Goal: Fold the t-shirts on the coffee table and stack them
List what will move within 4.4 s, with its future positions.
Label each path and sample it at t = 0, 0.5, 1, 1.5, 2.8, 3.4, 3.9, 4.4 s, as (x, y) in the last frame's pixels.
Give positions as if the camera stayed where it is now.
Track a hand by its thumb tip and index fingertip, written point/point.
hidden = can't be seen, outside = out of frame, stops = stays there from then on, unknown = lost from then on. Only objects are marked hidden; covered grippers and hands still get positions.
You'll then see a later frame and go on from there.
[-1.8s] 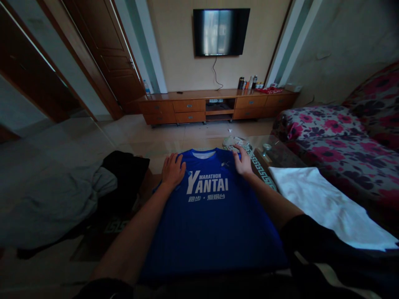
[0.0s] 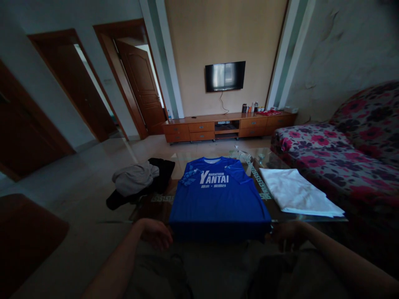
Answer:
left hand: (171, 236)/(171, 241) (177, 236)/(171, 238) (174, 201)/(176, 205) (175, 198)/(171, 190) (148, 219)/(152, 218) (152, 224)/(153, 225) (182, 180)/(180, 180) (181, 186)/(184, 180)
right hand: (271, 245)/(274, 246) (268, 242)/(271, 243) (269, 195)/(265, 197) (266, 200)/(262, 188) (309, 203)/(309, 206) (295, 207)/(295, 208) (257, 175)/(261, 175) unknown

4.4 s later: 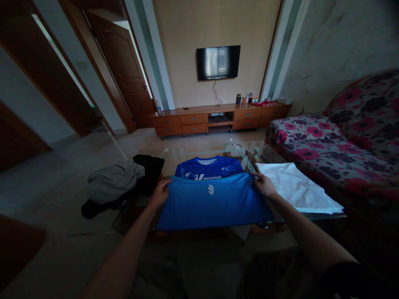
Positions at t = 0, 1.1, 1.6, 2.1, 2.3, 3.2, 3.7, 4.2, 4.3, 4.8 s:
blue marathon t-shirt: (213, 195) (213, 194) (213, 194) (213, 197) (214, 197) (212, 187) stops
left hand: (170, 189)/(173, 181) (166, 216)/(161, 216) (161, 221)/(154, 223) (157, 228)/(152, 227) (173, 204)/(171, 201) (184, 188)/(183, 179) (207, 202)/(208, 190) (199, 203)/(194, 190) (193, 202)/(187, 191) (180, 205)/(172, 196)

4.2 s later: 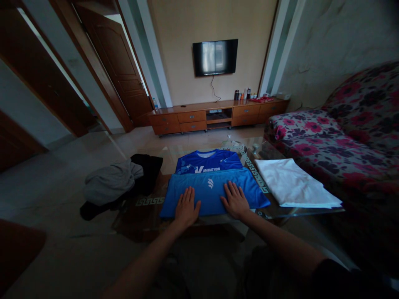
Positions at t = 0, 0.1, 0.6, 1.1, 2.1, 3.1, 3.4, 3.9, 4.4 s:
left hand: (199, 201)/(193, 189) (193, 201)/(186, 189) (180, 204)/(171, 195) (172, 186)/(168, 185) (169, 184)/(170, 185) (168, 185)/(173, 182) stops
right hand: (222, 197)/(226, 185) (228, 196)/(233, 184) (245, 195)/(252, 184) (243, 180)/(248, 174) (242, 181)/(247, 175) (249, 180)/(249, 173) stops

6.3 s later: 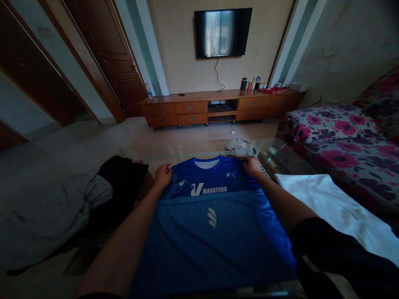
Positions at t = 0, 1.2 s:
blue marathon t-shirt: (213, 220) (223, 248)
left hand: (171, 170)/(171, 164) outside/(198, 261)
right hand: (245, 163)/(243, 158) (263, 263)/(245, 235)

